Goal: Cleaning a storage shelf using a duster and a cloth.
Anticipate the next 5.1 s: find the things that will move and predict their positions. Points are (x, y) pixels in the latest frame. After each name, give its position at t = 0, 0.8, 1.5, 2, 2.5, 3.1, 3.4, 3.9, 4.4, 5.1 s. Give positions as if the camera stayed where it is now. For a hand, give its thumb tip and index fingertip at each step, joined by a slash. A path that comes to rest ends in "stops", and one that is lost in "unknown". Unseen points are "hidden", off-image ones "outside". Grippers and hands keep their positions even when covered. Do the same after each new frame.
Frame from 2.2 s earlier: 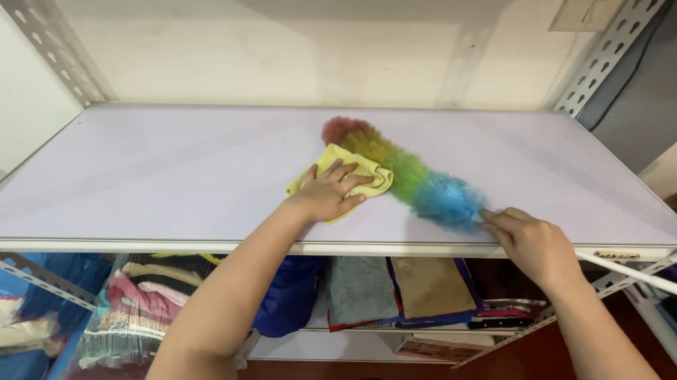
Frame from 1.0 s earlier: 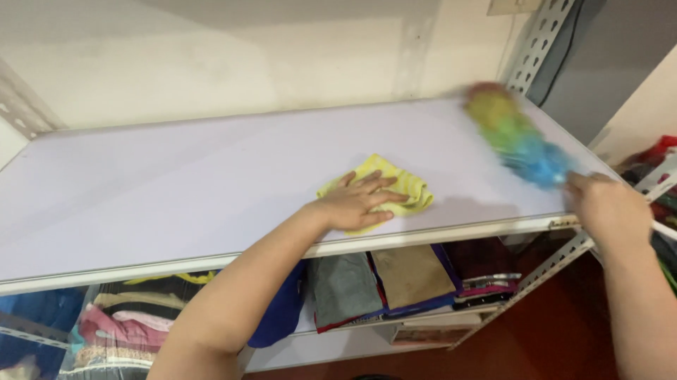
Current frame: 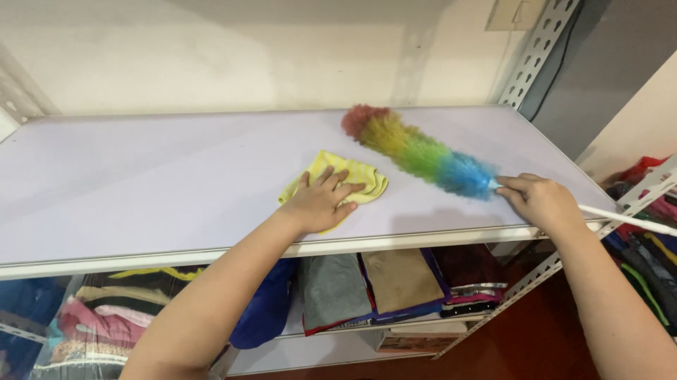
yellow cleaning cloth: (334, 185) (323, 175) (245, 185) (217, 185) (216, 181) (240, 191) (260, 210) (256, 201) (251, 194) (380, 203)
rainbow duster with white handle: (439, 165) (457, 159) (427, 149) (372, 188) (382, 165) (409, 148) (336, 188) (345, 192) (426, 157) (438, 160)
left hand: (356, 205)/(364, 184) (344, 193)/(350, 178) (269, 201)/(276, 181) (246, 195)/(251, 177) (246, 187)/(246, 169) (266, 203)/(271, 188) (285, 227)/(294, 210) (280, 216)/(285, 199) (278, 203)/(279, 186) (408, 219)/(407, 203)
right hand: (499, 192)/(497, 180) (519, 184)/(515, 177) (477, 175)/(480, 166) (426, 190)/(437, 192) (433, 179)/(447, 184) (446, 181)/(459, 183) (391, 209)/(401, 204) (398, 220)/(408, 211) (461, 189)/(480, 192) (492, 183)/(494, 182)

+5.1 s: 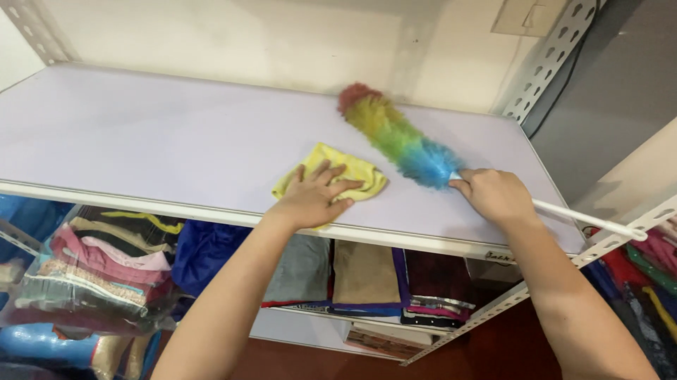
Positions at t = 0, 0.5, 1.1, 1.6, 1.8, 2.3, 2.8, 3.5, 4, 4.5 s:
yellow cleaning cloth: (330, 180) (355, 182) (326, 160) (304, 168) (276, 171) (163, 161) (150, 148) (145, 137) (138, 131) (122, 150)
rainbow duster with white handle: (408, 150) (419, 137) (432, 149) (387, 164) (388, 154) (341, 154) (276, 169) (270, 145) (255, 151) (185, 151)
left hand: (352, 200)/(360, 186) (378, 204)/(381, 189) (351, 175)/(351, 161) (326, 187)/(333, 172) (294, 194)/(303, 178) (189, 176)/(200, 159) (176, 161)/(186, 148) (172, 149)/(179, 137) (169, 139)/(174, 128) (141, 171)/(158, 158)
right hand: (456, 182)/(462, 183) (465, 173)/(473, 167) (472, 186)/(480, 187) (436, 200)/(441, 191) (424, 197)/(431, 190) (378, 195)/(390, 190) (323, 201)/(329, 191) (316, 166)/(325, 162) (299, 174)/(306, 176) (232, 179)/(243, 177)

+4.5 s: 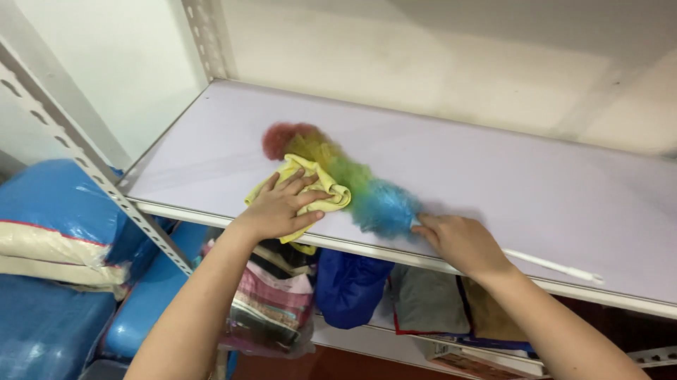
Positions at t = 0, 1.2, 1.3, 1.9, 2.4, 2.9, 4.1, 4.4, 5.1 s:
yellow cleaning cloth: (300, 189) (193, 182) (192, 168) (187, 145) (188, 144) (225, 167) (245, 138) (244, 137) (244, 132)
rainbow duster with white handle: (360, 193) (266, 171) (284, 150) (273, 115) (256, 116) (245, 63) (343, 11) (356, 14) (309, 50)
left hand: (322, 214)/(328, 197) (209, 201)/(229, 188) (212, 184)/(225, 170) (209, 149)/(212, 138) (211, 155)/(217, 143) (240, 188)/(255, 173) (264, 150)/(274, 138) (263, 148)/(273, 135) (262, 143)/(272, 132)
right hand: (418, 230)/(418, 224) (322, 193)/(327, 184) (331, 176)/(342, 173) (320, 136)/(326, 139) (306, 130)/(315, 132) (305, 79)/(299, 69) (390, 67)/(385, 61) (419, 63)/(401, 41) (364, 54)/(357, 45)

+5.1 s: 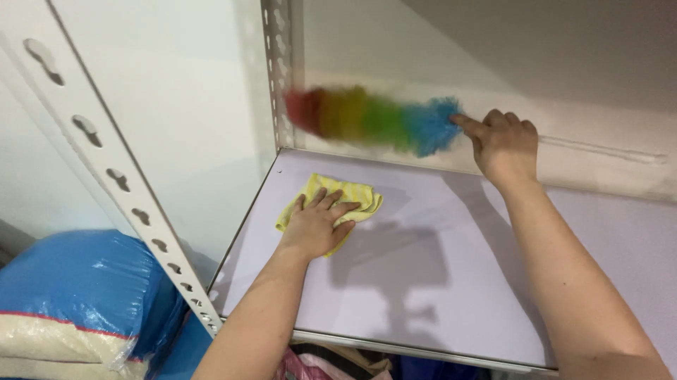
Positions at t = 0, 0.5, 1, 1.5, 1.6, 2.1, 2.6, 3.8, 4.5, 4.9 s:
yellow cleaning cloth: (329, 208) (328, 208) (328, 208) (338, 217) (342, 217) (335, 211) (400, 238) (327, 205) (355, 217) (344, 211)
rainbow duster with white handle: (402, 122) (420, 66) (402, 76) (396, 101) (419, 71) (461, 105) (494, 137) (577, 59) (454, 89) (461, 88)
left hand: (353, 223)/(357, 207) (350, 223)/(356, 206) (352, 225)/(356, 210) (359, 237)/(368, 223) (361, 240)/(371, 226) (360, 226)/(362, 207) (417, 262)/(431, 245) (351, 214)/(353, 197) (372, 243)/(383, 224) (367, 230)/(374, 214)
right hand: (470, 132)/(459, 122) (480, 99)/(471, 82) (465, 115)/(452, 99) (467, 119)/(450, 105) (478, 104)/(472, 91) (526, 142)/(506, 127) (580, 155)/(556, 142) (609, 122)/(610, 101) (506, 134)/(498, 125) (499, 138)/(508, 132)

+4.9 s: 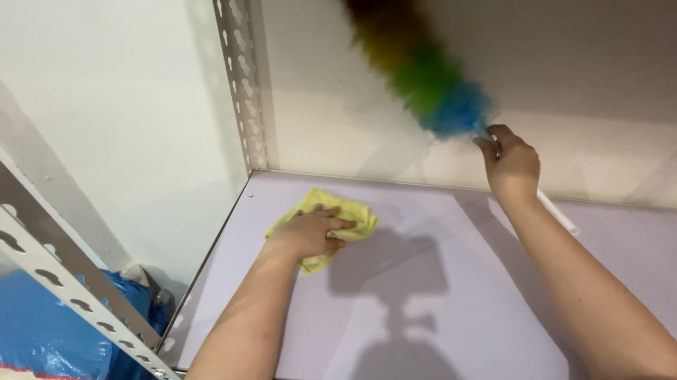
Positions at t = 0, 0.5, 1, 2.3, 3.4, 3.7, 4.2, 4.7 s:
yellow cleaning cloth: (322, 224) (296, 206) (348, 244) (320, 212) (270, 260) (278, 269) (241, 287) (245, 308)
rainbow duster with white handle: (437, 90) (440, 89) (507, 87) (364, 71) (384, 286) (492, 290) (381, 286) (328, 288)
left hand: (345, 244)/(353, 226) (322, 215)/(323, 196) (351, 274)/(375, 246) (345, 224)/(347, 207) (302, 277)/(305, 252) (307, 292)/(308, 256) (274, 304)/(268, 273) (276, 326)/(279, 302)
right hand: (477, 141)/(487, 134) (493, 140)/(499, 136) (553, 147)/(557, 139) (437, 119)/(433, 111) (467, 347)/(457, 325) outside/(539, 359) (456, 352)/(443, 343) (420, 341)/(412, 320)

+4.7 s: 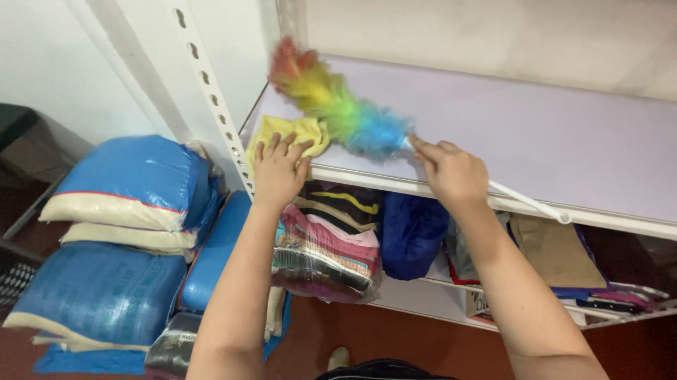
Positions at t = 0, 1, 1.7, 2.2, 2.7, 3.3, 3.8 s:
yellow cleaning cloth: (287, 144) (275, 142) (237, 141) (190, 160) (261, 148) outside hidden
rainbow duster with white handle: (350, 116) (336, 76) (337, 115) (327, 103) (335, 123) outside (374, 26)
left hand: (309, 159)/(311, 143) (248, 166)/(276, 145) (237, 174)/(230, 143) (192, 165)/(182, 162) (260, 154)/(247, 143) outside outside
right hand: (417, 156)/(413, 146) (410, 116)/(399, 116) (409, 143)/(396, 132) (404, 147)/(391, 132) (410, 142)/(398, 130) (447, 59)/(441, 49) (422, 106)/(425, 95)

